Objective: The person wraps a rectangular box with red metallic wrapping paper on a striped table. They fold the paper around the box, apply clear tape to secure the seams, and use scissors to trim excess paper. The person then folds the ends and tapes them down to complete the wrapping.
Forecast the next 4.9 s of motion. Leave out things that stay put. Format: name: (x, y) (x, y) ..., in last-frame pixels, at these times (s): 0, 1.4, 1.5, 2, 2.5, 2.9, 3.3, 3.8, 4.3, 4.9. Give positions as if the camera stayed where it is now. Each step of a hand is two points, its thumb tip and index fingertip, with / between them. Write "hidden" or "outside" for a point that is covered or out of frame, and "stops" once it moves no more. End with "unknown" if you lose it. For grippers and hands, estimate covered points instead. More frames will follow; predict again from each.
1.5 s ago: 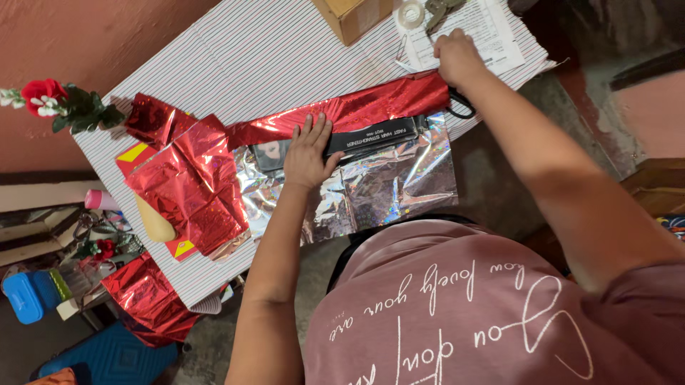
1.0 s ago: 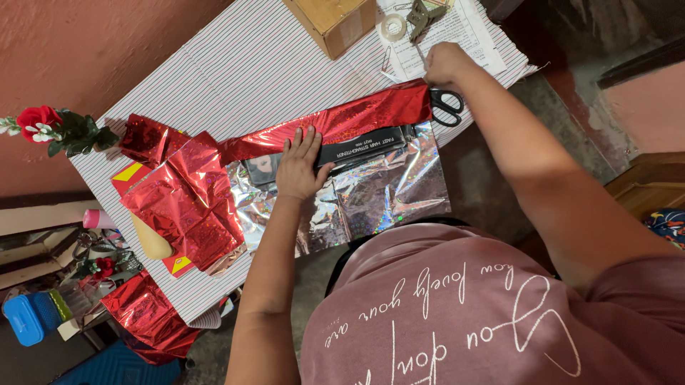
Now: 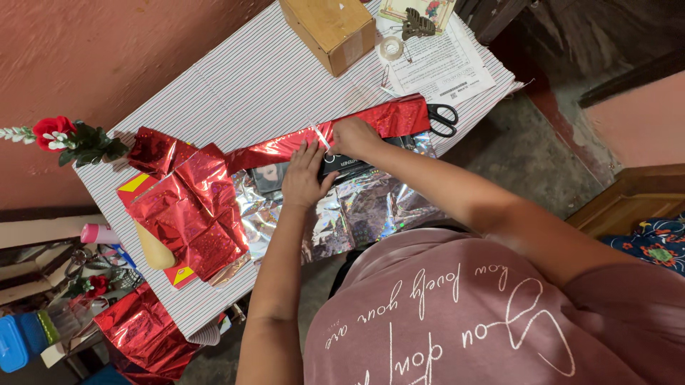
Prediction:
roll of clear tape: (392, 48) (380, 65) (375, 85) (305, 140) (295, 171) (295, 180) (306, 182) stops
left hand: (338, 172)/(322, 145) (348, 100)/(338, 91) (355, 101)/(350, 87) (291, 150)/(301, 139) (287, 186)/(282, 166) (300, 193)/(294, 187) (282, 192)/(294, 183) (283, 194)/(292, 185) (283, 195)/(292, 184) (278, 195)/(288, 189)
right hand: (331, 155)/(342, 144) (380, 84)/(384, 75) (377, 105)/(379, 95) (326, 162)/(332, 128) (296, 180)/(298, 159) (303, 185)/(303, 178) (308, 184)/(314, 172) stops

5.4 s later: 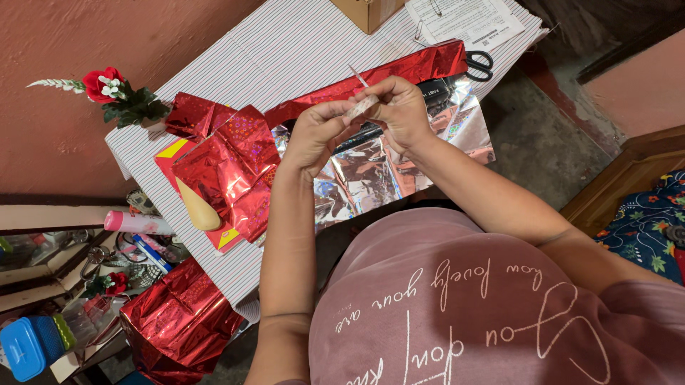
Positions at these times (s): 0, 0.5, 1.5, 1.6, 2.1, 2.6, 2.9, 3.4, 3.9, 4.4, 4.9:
roll of clear tape: (362, 108) (362, 108) (364, 99) (364, 98) (361, 97) (354, 101) (353, 107) (352, 113) stops
left hand: (348, 117)/(354, 108) (347, 117)/(351, 108) (350, 116)/(354, 104) (349, 115)/(354, 106) (353, 110)/(353, 101) (359, 117)/(346, 111) (361, 121)/(346, 115) (363, 125)/(346, 119) (362, 126)/(349, 122) (354, 123)/(343, 121) (354, 130)/(344, 123)
right hand: (368, 106)/(372, 94) (365, 105)/(370, 94) (370, 100)/(374, 90) (370, 101)/(376, 90) (365, 102)/(365, 92) (365, 112)/(364, 99) (365, 116)/(366, 107) (365, 118)/(367, 110) (369, 107)/(371, 104) (358, 117)/(357, 108) (373, 92)/(371, 99)

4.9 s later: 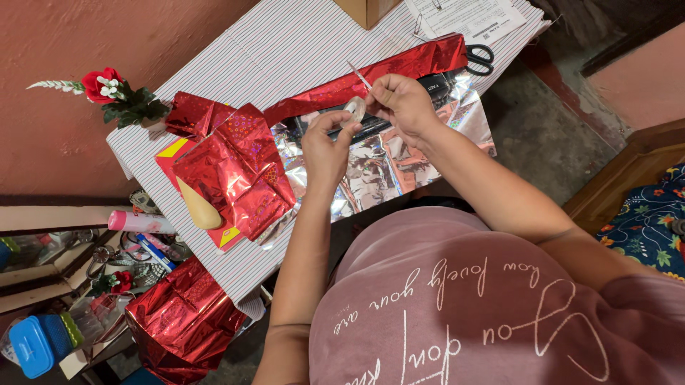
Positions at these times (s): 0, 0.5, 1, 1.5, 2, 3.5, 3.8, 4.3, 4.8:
roll of clear tape: (354, 110) (357, 125) (357, 133) (357, 137) (359, 133) (356, 145) (362, 141) (402, 127) (430, 105)
left hand: (357, 125)/(347, 118) (366, 125)/(355, 114) (354, 133)/(352, 118) (343, 121)/(344, 115) (341, 100)/(340, 95) (358, 135)/(355, 89) (365, 135)/(353, 92) (398, 125)/(386, 88) (420, 98)/(408, 59)
right hand: (377, 85)/(374, 93) (364, 117)/(362, 120) (355, 131)/(356, 131) (352, 146)/(358, 125) (352, 139)/(352, 116) (384, 125)/(390, 101) (377, 94)/(379, 71) (440, 68)/(442, 52) (487, 68)/(479, 61)

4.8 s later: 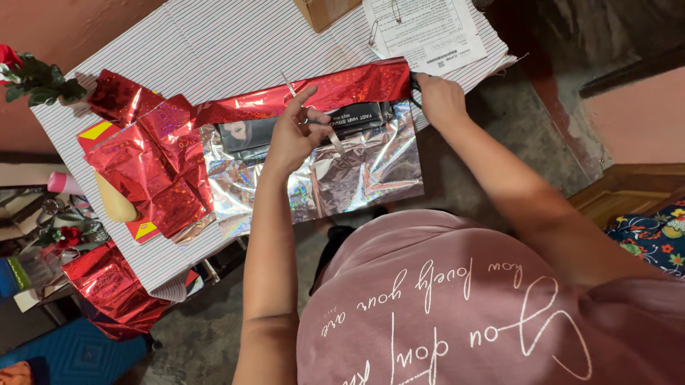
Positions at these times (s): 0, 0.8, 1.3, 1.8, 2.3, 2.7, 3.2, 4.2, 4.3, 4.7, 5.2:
roll of clear tape: (335, 141) (329, 138) (334, 135) (337, 132) (338, 134) (335, 133) (334, 133) (332, 140) (330, 142) (322, 139) (281, 153)
large black-handled scissors: (415, 90) (441, 76) (435, 93) (411, 114) (405, 112) (402, 109) (399, 108) (427, 75) (418, 68) (429, 75) (429, 75)
left hand: (323, 132)/(313, 88) (318, 130)/(303, 83) (322, 125)/(310, 77) (326, 122)/(313, 71) (322, 127)/(318, 76) (318, 125)/(314, 74) (321, 126)/(315, 75) (323, 131)/(301, 78) (319, 134)/(295, 81) (317, 142)/(291, 90) (287, 157)/(267, 100)
right hand: (428, 91)/(422, 81) (438, 96)/(438, 74) (430, 105)/(416, 81) (416, 124)/(392, 106) (410, 124)/(387, 105) (413, 117)/(385, 101) (415, 114)/(387, 99) (434, 79)/(430, 59) (412, 75)/(410, 56) (322, 122)/(322, 128) (303, 128)/(305, 132)

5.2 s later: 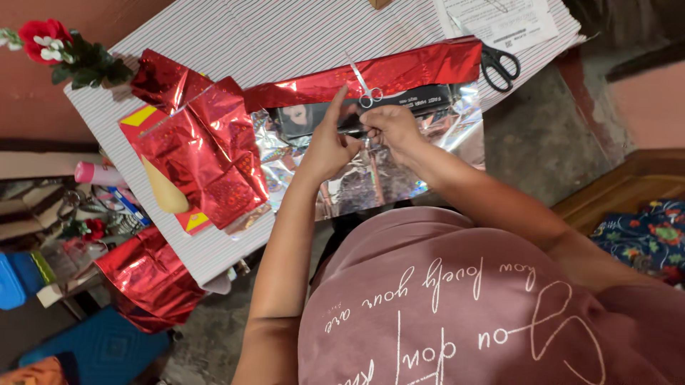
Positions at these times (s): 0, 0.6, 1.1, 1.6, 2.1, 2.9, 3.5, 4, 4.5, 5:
roll of clear tape: (351, 141) hidden hidden hidden hidden hidden (291, 140) (295, 124) (315, 133) (319, 142)
left hand: (356, 146)/(342, 86) (315, 123)/(327, 76) (337, 116)/(350, 99) (334, 118)/(351, 96) (333, 116)/(353, 97) (323, 124)/(351, 95) (307, 115)/(326, 88) (287, 91)/(286, 62) (308, 128)/(309, 78) (319, 135)/(321, 85)
right hand: (365, 117)/(365, 121) (354, 106)/(354, 109) (354, 109)/(356, 114) (357, 112)/(353, 115) (367, 128)/(365, 107) (355, 137)/(348, 109) (348, 132)/(337, 104) (343, 146)/(330, 115) (315, 149)/(319, 117) (327, 143)/(326, 144)

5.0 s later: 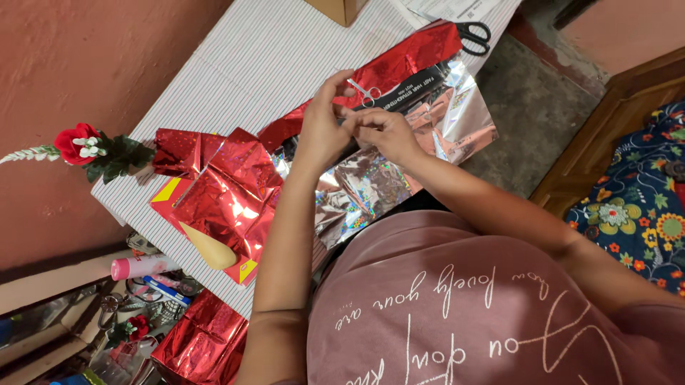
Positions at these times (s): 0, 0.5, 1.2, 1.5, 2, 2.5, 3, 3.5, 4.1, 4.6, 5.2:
roll of clear tape: (353, 128) (406, 112) (467, 84) (463, 96) (454, 92) (452, 90) (452, 88) (452, 90) (453, 90) (447, 95) (448, 101)
large black-handled scissors: (472, 37) (472, 37) (472, 37) (473, 30) (454, 39) (474, 37) (514, 71) (514, 64) (512, 60) (505, 64) (500, 72)
left hand: (355, 117)/(349, 69) (405, 102)/(394, 76) (466, 69)/(465, 65) (461, 78)/(466, 77) (447, 73)/(453, 72) (443, 71)/(451, 69) (443, 70)/(450, 68) (443, 76)/(453, 69) (438, 69)/(449, 72) (424, 64)/(440, 75) (428, 68)/(444, 83)
right hand: (357, 131)/(356, 132) (400, 104)/(397, 101) (469, 63)/(464, 51) (467, 39)/(468, 20) (466, 47)/(466, 29) (478, 40)/(478, 28) (520, 83)/(499, 60) (523, 76)/(498, 54) (523, 68)/(499, 49) (518, 65)/(494, 48) (511, 76)/(490, 60)

